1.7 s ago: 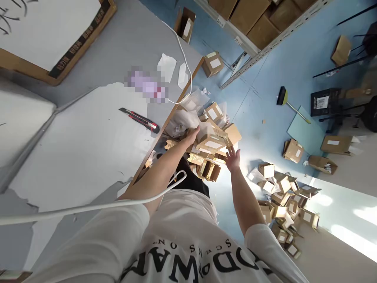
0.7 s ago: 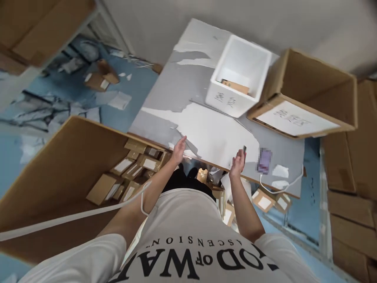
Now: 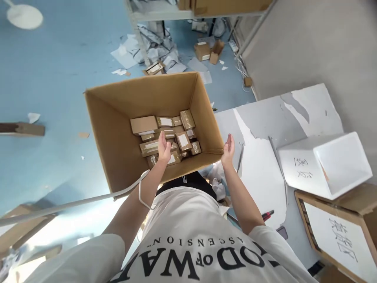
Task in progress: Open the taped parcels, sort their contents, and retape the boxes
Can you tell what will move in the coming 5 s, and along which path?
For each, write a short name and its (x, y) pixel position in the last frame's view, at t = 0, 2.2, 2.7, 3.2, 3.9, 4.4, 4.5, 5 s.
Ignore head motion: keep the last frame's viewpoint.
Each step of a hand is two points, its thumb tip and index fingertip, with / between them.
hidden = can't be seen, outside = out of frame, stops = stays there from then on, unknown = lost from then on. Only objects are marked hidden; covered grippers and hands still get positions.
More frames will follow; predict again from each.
small taped cardboard parcel with white labels: (183, 141) (176, 117) (183, 150) (181, 155) (241, 162) (273, 190) stops
right hand: (227, 144)/(231, 134) (187, 121)/(185, 120) (203, 156)/(197, 142) (203, 159)/(192, 147) unknown

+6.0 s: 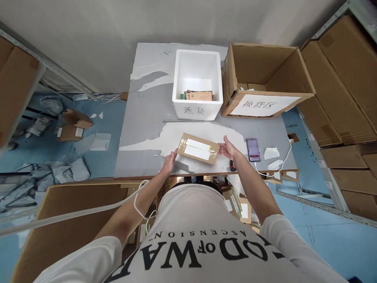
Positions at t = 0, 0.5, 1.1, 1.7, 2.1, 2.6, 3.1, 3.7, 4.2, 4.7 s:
right hand: (226, 135)/(213, 144) (222, 141)/(214, 143) (209, 161)/(208, 155) (214, 151)/(212, 157) (212, 166)/(212, 156) (216, 152)/(217, 157) (216, 162)/(215, 154) (217, 156)/(215, 152) (215, 151)/(212, 151) (216, 169)/(216, 158)

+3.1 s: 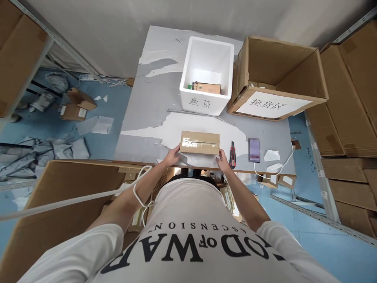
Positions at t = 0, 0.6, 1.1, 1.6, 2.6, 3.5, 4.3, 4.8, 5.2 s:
red and black utility knife: (233, 155) (233, 155) (233, 155) (233, 155) (233, 155) (197, 138) (203, 139) (232, 146) (245, 147)
right hand: (216, 157)/(216, 149) (218, 151)/(216, 147) (216, 146)/(213, 146) (215, 164)/(216, 153) (223, 147)/(221, 150) (201, 145)/(193, 137) (211, 144)/(200, 139) (239, 152)/(228, 143) (245, 155)/(243, 143)

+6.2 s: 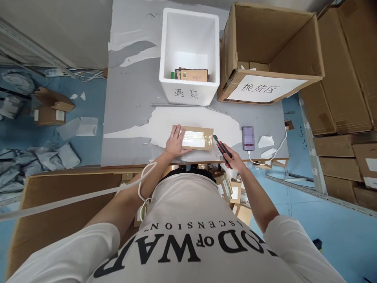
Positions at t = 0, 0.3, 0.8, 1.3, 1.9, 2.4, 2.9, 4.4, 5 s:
red and black utility knife: (223, 149) (223, 150) (227, 158) (215, 153) (206, 118) (214, 124) (210, 156) (217, 145) (219, 148)
right hand: (223, 154)/(223, 144) (224, 158)/(224, 146) (227, 163)/(227, 154) (216, 151)/(214, 150) (207, 115)/(208, 119) (214, 127)/(212, 127) (211, 159)/(210, 156) (217, 150)/(219, 140) (221, 156)/(220, 145)

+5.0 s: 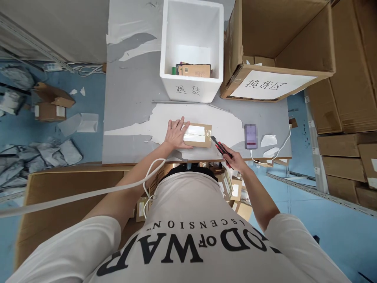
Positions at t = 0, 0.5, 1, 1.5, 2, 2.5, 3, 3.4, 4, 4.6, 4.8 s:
red and black utility knife: (222, 149) (220, 159) (230, 146) (221, 143) (222, 146) (223, 150) stops
left hand: (192, 147)/(190, 122) (193, 148)/(189, 122) (193, 144)/(190, 132) (188, 155)/(189, 141) (189, 156)/(189, 141) (189, 158)/(189, 142) (183, 151)/(184, 136) (173, 145)/(174, 124) (174, 138)/(177, 131) (188, 143)/(179, 123) (186, 151)/(172, 123)
right hand: (223, 156)/(222, 144) (220, 164)/(221, 152) (230, 152)/(230, 146) (222, 145)/(226, 137) (197, 134)/(194, 126) (198, 121)/(200, 120) (203, 122)/(196, 115) (198, 144)/(195, 139) (205, 145)/(196, 144) (198, 143)/(211, 128) (198, 149)/(213, 128)

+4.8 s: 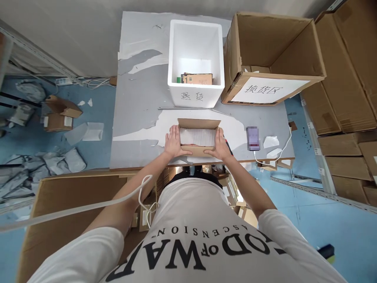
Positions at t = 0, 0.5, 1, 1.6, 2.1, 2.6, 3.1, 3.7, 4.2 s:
small taped cardboard parcel with white labels: (198, 138) (198, 136) (196, 134) (197, 133) (190, 124) (194, 125) stops
white foam sleeve: (197, 138) (193, 137) (192, 138) (190, 134) (216, 133) (210, 145) (207, 162) (165, 149) (149, 147)
colorful peach card packet: hidden hidden hidden hidden (209, 122) (208, 129) (213, 143) (222, 128) (221, 137)
left hand: (192, 152)/(178, 127) (193, 152)/(177, 128) (193, 151)/(177, 127) (193, 149)/(176, 127) (190, 137)/(175, 117) (208, 146)/(205, 142) (207, 160)/(203, 154) (160, 157)/(157, 155) (160, 145)/(145, 139)
right hand: (204, 150)/(217, 130) (203, 131)/(205, 131) (193, 140)/(202, 133) (196, 134)/(193, 132) (221, 137)/(222, 129) (213, 152)/(214, 141) (219, 144)/(215, 143) (238, 117)/(234, 113) (231, 125)/(226, 122)

